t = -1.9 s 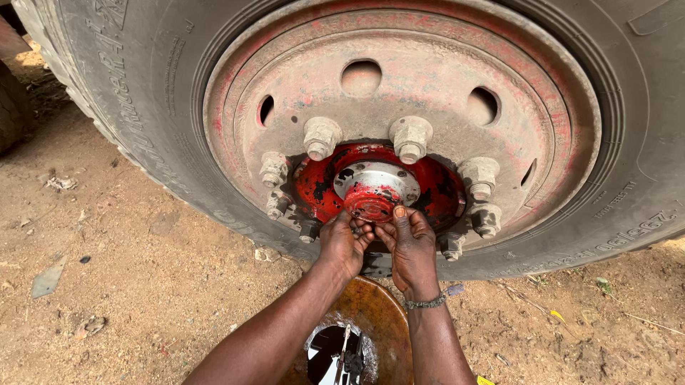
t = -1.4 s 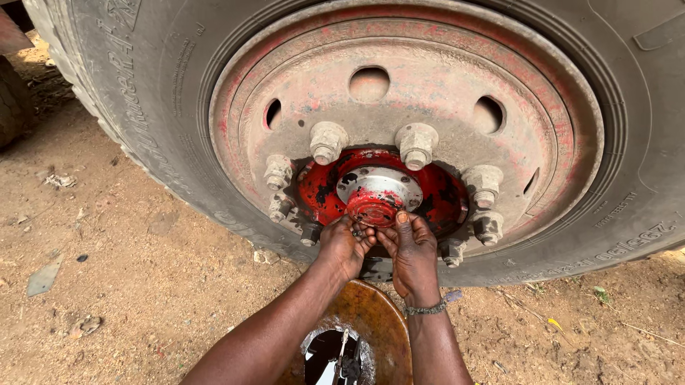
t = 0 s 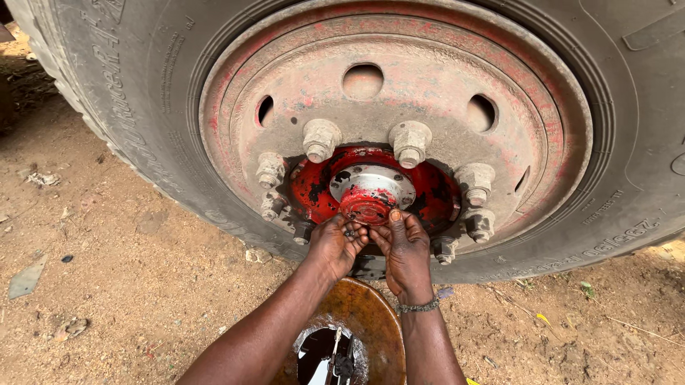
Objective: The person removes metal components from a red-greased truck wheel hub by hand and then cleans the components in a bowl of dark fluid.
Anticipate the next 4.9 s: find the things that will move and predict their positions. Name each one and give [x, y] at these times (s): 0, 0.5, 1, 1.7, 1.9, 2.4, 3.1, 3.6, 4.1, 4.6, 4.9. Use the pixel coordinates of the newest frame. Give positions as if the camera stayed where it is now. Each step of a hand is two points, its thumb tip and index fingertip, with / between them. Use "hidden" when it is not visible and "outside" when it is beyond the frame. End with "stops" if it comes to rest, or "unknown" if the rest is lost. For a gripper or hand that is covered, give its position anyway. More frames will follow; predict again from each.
handful of small dark bolts: [351, 233] [351, 234] [334, 246] hidden hidden hidden hidden hidden hidden hidden hidden
left hand: [343, 215]/[352, 220] [346, 212]/[352, 217] [334, 231]/[336, 231] [350, 249]/[336, 231] [357, 241]/[339, 227] [349, 237]/[342, 233] [345, 240]/[339, 238] [348, 241]/[341, 241] [340, 241]/[339, 242] [342, 243]/[340, 240] [347, 243]/[343, 236]

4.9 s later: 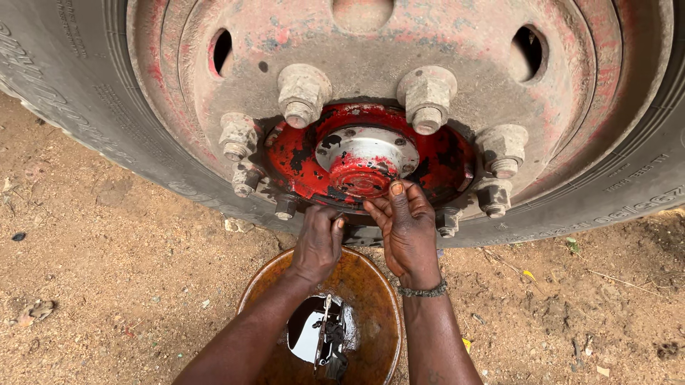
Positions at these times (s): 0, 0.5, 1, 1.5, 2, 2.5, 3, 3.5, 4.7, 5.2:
red and silver hub cap: [366, 161] [366, 161] [366, 161] [366, 161] [372, 168] [377, 180] [362, 237] [346, 262] outside outside
handful of small dark bolts: hidden hidden hidden hidden [310, 261] [166, 344] [151, 335] [116, 337] hidden hidden
left hand: [339, 221]/[334, 214] [333, 201]/[332, 201] [356, 227]/[344, 221] [358, 213]/[344, 211] [302, 236]/[308, 242] [157, 311]/[164, 324] [139, 308]/[152, 320] [98, 307]/[114, 321] [162, 305]/[166, 324] unknown
right hand: [398, 185]/[388, 183] [396, 187]/[387, 185] [396, 188]/[387, 186] [401, 191]/[390, 190] [415, 190]/[378, 182] [409, 197]/[385, 185] [386, 265]/[374, 228] [343, 303]/[350, 251] outside outside

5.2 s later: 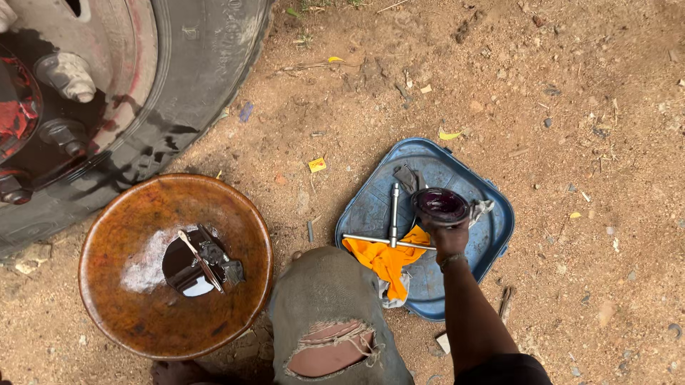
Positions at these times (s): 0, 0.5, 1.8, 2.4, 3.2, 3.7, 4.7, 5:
handful of small dark bolts: hidden [19, 321] [10, 337] [5, 345] [14, 337] [33, 332] [59, 337] [62, 328]
thin pale-handled brush: [200, 260] [200, 260] [187, 214] [113, 226] [120, 247] stops
flat metal scraper blade: hidden hidden [229, 222] [179, 210] [204, 211] stops
small dark oily rag: [212, 252] [212, 252] hidden [162, 193] [181, 199] stops
right hand: [427, 220]/[447, 202] [451, 199]/[456, 211] [221, 237]/[231, 228] [186, 205]/[183, 191] [207, 240]/[190, 230] [207, 270]/[202, 270] [172, 260]/[169, 238] [193, 277]/[199, 239]

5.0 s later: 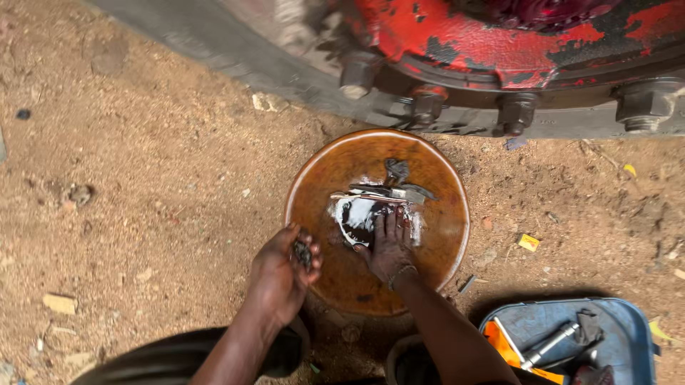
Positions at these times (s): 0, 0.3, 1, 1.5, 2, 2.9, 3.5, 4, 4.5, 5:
handful of small dark bolts: [303, 253] [315, 252] [296, 247] [352, 259] hidden hidden [362, 248] [305, 235] [304, 235] [326, 232]
left hand: [291, 229]/[304, 239] [305, 226]/[316, 239] [291, 233]/[304, 231] [341, 209]/[358, 216] [355, 246]/[391, 242] [329, 242]/[386, 238] [348, 225]/[363, 223] [290, 199]/[304, 209] [296, 217]/[306, 212] [313, 214]/[322, 219]
right hand: [359, 247]/[383, 216] [354, 238]/[354, 209] [348, 218]/[345, 221] [358, 254]/[349, 244] [375, 245]/[390, 207] [368, 234]/[375, 205] [470, 220]/[426, 201] [378, 228]/[381, 229] [339, 204]/[335, 201] [347, 223]/[344, 229]

